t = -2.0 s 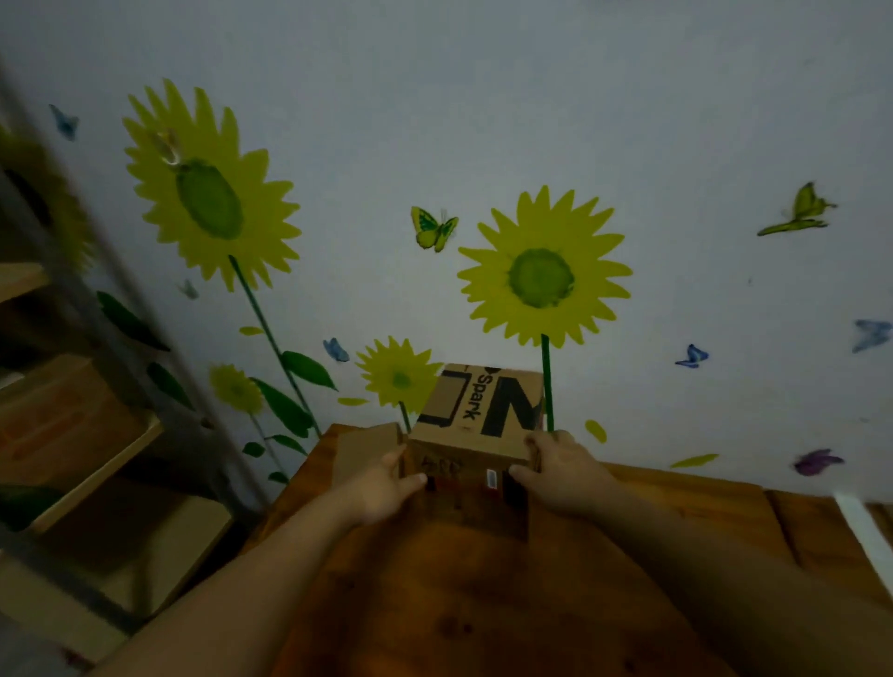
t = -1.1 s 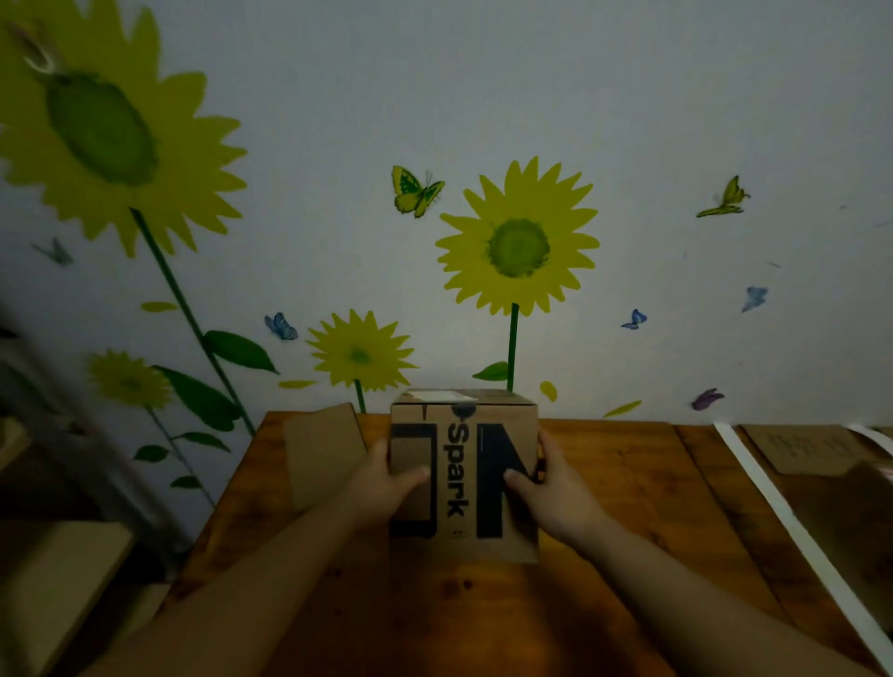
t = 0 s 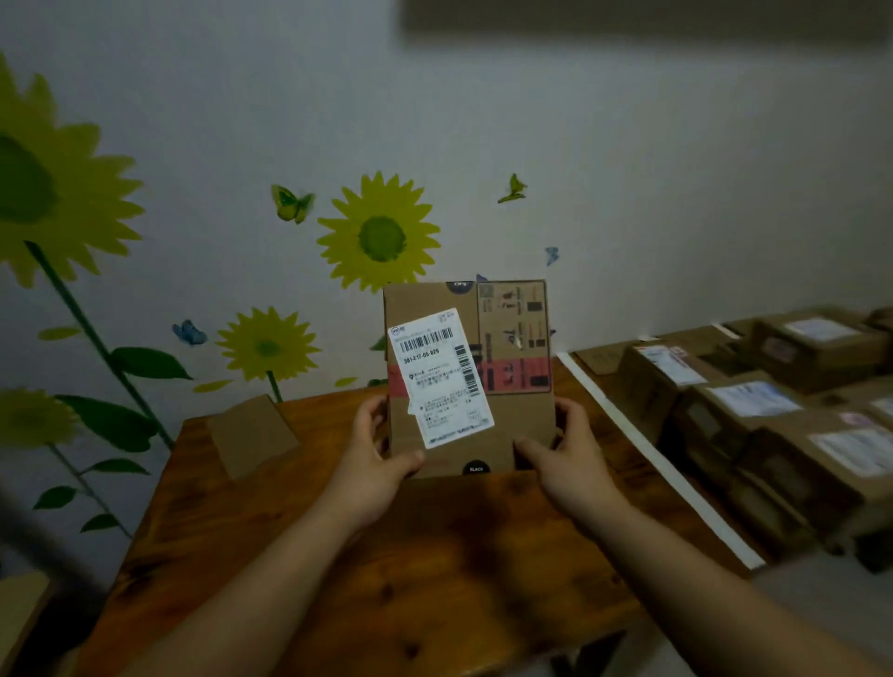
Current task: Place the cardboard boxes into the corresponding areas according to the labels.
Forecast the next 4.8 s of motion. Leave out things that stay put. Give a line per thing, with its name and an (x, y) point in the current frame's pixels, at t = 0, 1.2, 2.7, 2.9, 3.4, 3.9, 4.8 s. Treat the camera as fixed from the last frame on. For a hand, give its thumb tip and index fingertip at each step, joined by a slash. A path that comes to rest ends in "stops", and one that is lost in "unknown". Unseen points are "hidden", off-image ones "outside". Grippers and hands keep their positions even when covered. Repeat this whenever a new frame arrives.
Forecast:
large Spark cardboard box with pink tape: (470, 378) outside outside outside outside outside outside
left hand: (423, 454)/(389, 391) outside outside outside outside outside outside
right hand: (517, 433)/(542, 389) outside outside outside outside outside outside

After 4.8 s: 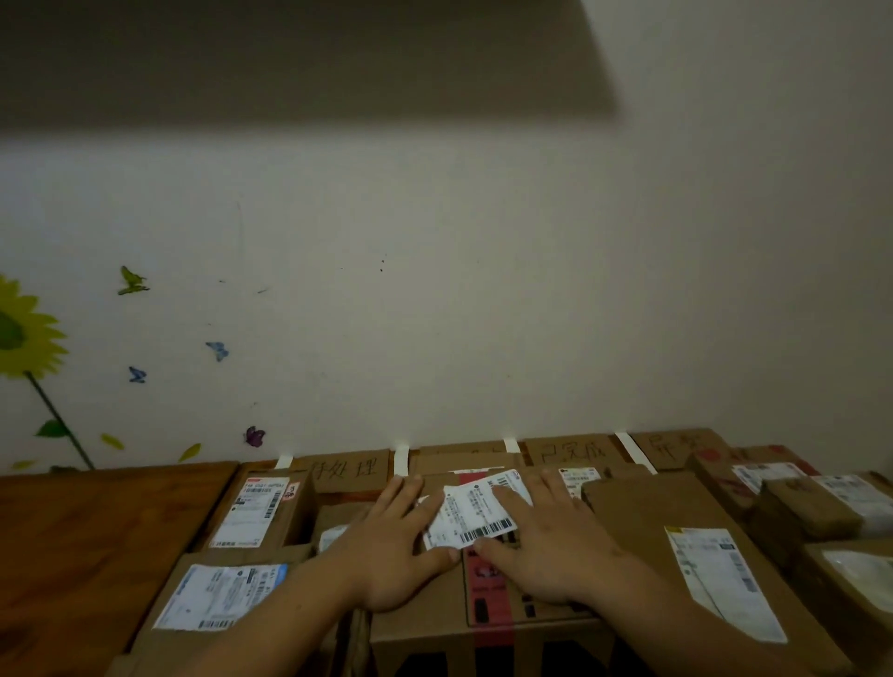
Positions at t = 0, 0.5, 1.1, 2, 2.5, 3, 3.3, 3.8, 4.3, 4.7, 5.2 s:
left hand: (461, 548)/(441, 478) (358, 556)/(342, 478) outside outside outside outside outside outside outside outside outside
right hand: (464, 533)/(491, 472) (400, 528)/(426, 471) outside outside outside outside outside outside outside outside outside

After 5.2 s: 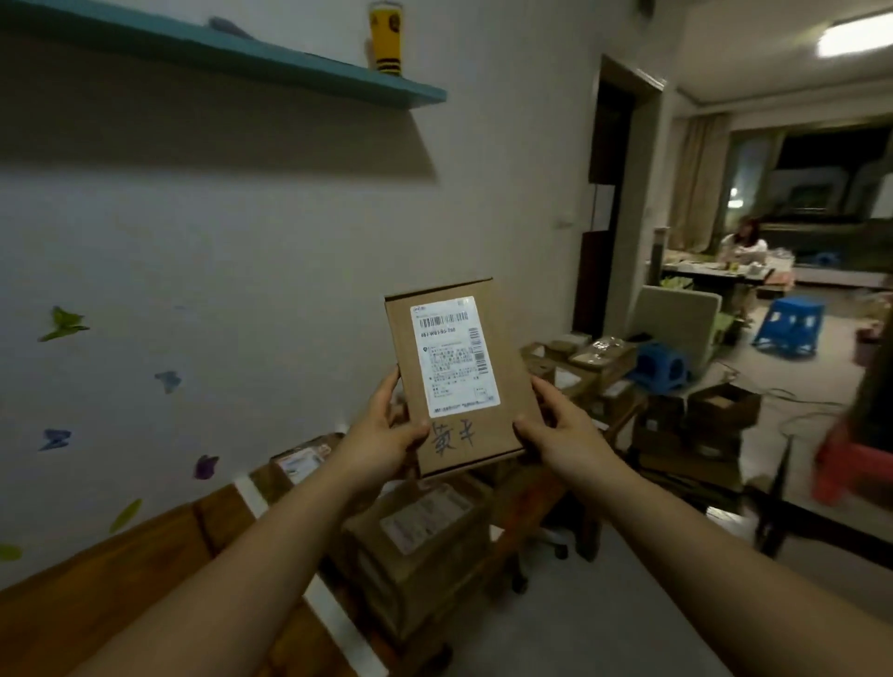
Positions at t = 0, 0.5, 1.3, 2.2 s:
small flat cardboard box with handwriting: (460, 377) (612, 333) (629, 313) (562, 351)
left hand: (432, 417)/(403, 357) (585, 370)/(567, 315) (613, 335)/(595, 311) (567, 373)/(549, 364)
right hand: (515, 412)/(523, 365) (646, 363)/(652, 335) (649, 332)/(647, 316) (567, 360)/(554, 348)

